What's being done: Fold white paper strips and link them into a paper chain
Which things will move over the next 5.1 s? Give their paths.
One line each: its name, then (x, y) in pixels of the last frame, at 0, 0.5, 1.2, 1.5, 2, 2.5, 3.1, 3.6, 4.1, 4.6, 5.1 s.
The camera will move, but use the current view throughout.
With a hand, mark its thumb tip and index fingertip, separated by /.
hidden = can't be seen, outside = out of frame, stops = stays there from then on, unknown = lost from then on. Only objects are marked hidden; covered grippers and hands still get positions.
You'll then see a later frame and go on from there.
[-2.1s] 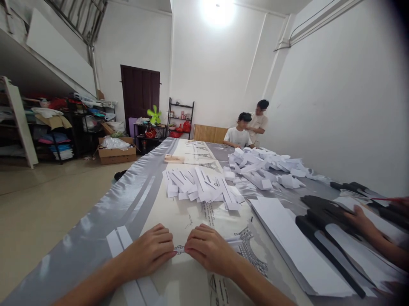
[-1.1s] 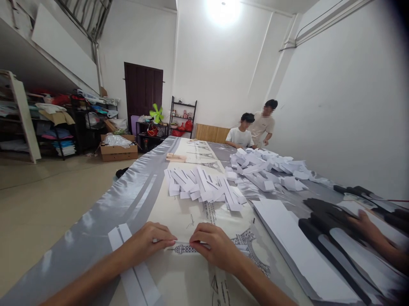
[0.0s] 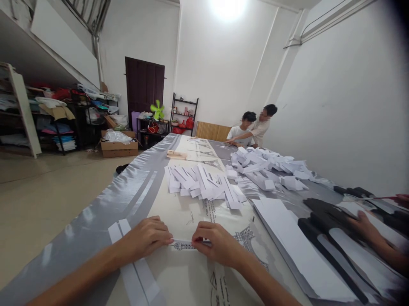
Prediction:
folded white paper strip: (183, 241) (184, 235) (185, 230) (184, 230) (178, 226) (181, 222) (183, 221) (183, 224) (183, 224) (187, 221) (188, 217)
left hand: (173, 239)/(171, 246) (171, 235)/(166, 244) (162, 224)/(153, 236) (159, 223)/(151, 234) (155, 218)/(147, 229) (158, 222)/(162, 216) (159, 224)/(160, 218) (154, 222)/(157, 221) (151, 217)/(154, 212) (156, 234)/(148, 239) (151, 227)/(146, 232)
right hand: (194, 243)/(192, 246) (198, 237)/(197, 242) (210, 225)/(221, 236) (210, 226)/(224, 236) (202, 236)/(194, 222) (206, 228)/(200, 221) (209, 223)/(208, 226) (213, 225)/(214, 233) (214, 229)/(217, 237) (221, 206)/(232, 217) (222, 207)/(228, 217)

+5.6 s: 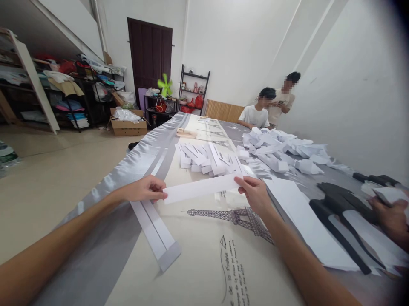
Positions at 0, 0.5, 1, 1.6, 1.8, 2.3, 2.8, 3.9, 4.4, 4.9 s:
folded white paper strip: (201, 188) (197, 186) (187, 192) (186, 204) stops
folded white paper strip: (153, 224) (153, 224) (169, 210) (171, 208) (167, 206) stops
left hand: (168, 197)/(157, 200) (154, 181)/(149, 187) (175, 199)/(168, 198) (176, 199)/(177, 184) (175, 198)/(176, 183) stops
right hand: (236, 179)/(240, 189) (226, 191)/(227, 191) (209, 204)/(205, 195) (200, 229)/(191, 228) (197, 229)/(189, 229) (192, 239)/(183, 241) (190, 238)/(185, 239) (188, 235)/(184, 241) (186, 239)/(178, 239) (185, 236)/(179, 238)

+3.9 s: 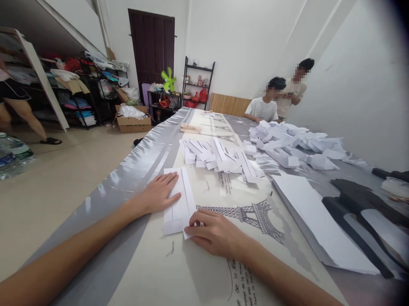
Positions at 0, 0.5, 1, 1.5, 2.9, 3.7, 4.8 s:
folded white paper strip: (188, 202) (188, 201) (187, 201) (187, 198) (186, 196) (184, 193) (183, 193)
left hand: (180, 194)/(180, 176) (180, 194)/(180, 176) (180, 194)/(180, 176) (180, 194)/(180, 176) (182, 196)/(186, 192) (189, 223)/(191, 220) (189, 222)/(191, 220)
right hand: (192, 232)/(189, 238) (191, 236)/(183, 236) (189, 233)/(183, 235) (187, 224)/(193, 234) (186, 228)/(185, 217) (195, 224)/(200, 215) (203, 221)/(201, 219)

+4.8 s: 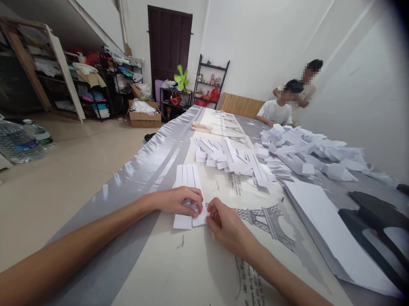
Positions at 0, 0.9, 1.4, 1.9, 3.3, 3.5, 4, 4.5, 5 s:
left hand: (200, 218)/(201, 216) (200, 218)/(202, 220) (200, 218)/(202, 219) (200, 218)/(202, 219) (204, 207)/(200, 211) (202, 207)/(201, 212) (203, 206)/(205, 209) (200, 207)/(205, 211) (199, 207)/(195, 214)
right hand: (213, 219)/(211, 216) (211, 219)/(213, 226) (216, 232)/(204, 233) (206, 254)/(194, 226) (213, 211)/(209, 210) (216, 208)/(211, 213) (212, 209)/(211, 212) (216, 208)/(213, 217) (215, 210)/(214, 214)

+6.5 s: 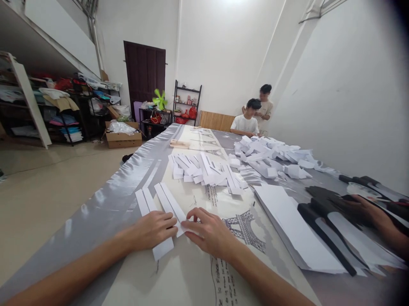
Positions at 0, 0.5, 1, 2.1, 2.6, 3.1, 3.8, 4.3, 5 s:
folded white paper strip: (171, 208) (171, 205) (189, 197) (177, 197) (180, 196) (180, 196) (166, 204) stops
left hand: (173, 227)/(170, 234) (177, 218)/(178, 217) (160, 201)/(166, 202) (156, 185)/(152, 181) (152, 184)/(152, 183) (157, 184)/(155, 185) (158, 184)/(153, 194) (159, 186)/(161, 189) (157, 184)/(159, 186)
right hand: (187, 230)/(184, 230) (192, 220)/(184, 226) (221, 196)/(217, 195) (210, 202)/(202, 201) (209, 198)/(211, 183) (209, 198)/(206, 199) (190, 224)/(192, 231) stops

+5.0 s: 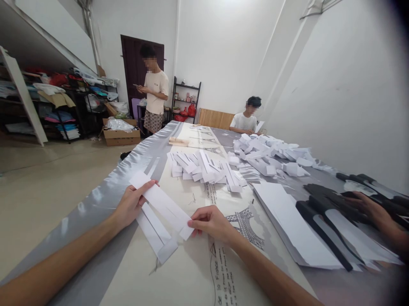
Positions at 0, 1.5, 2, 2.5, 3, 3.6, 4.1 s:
folded white paper strip: (164, 203) (189, 182) (229, 174) (225, 174) stops
folded white paper strip: (153, 227) (153, 227) (150, 231) (156, 233) (167, 243) (166, 236) (166, 236)
left hand: (155, 182)/(157, 184) (141, 174)/(143, 176) (160, 197)/(160, 199) (163, 202)/(164, 206) (170, 213)/(177, 211) (170, 221)/(183, 217) (171, 222)/(183, 220)
right hand: (188, 224)/(189, 228) (218, 191)/(217, 195) (242, 182)/(243, 179) (236, 184)/(235, 180) (231, 185)/(234, 173) (263, 199)/(264, 199) (269, 196)/(266, 194)

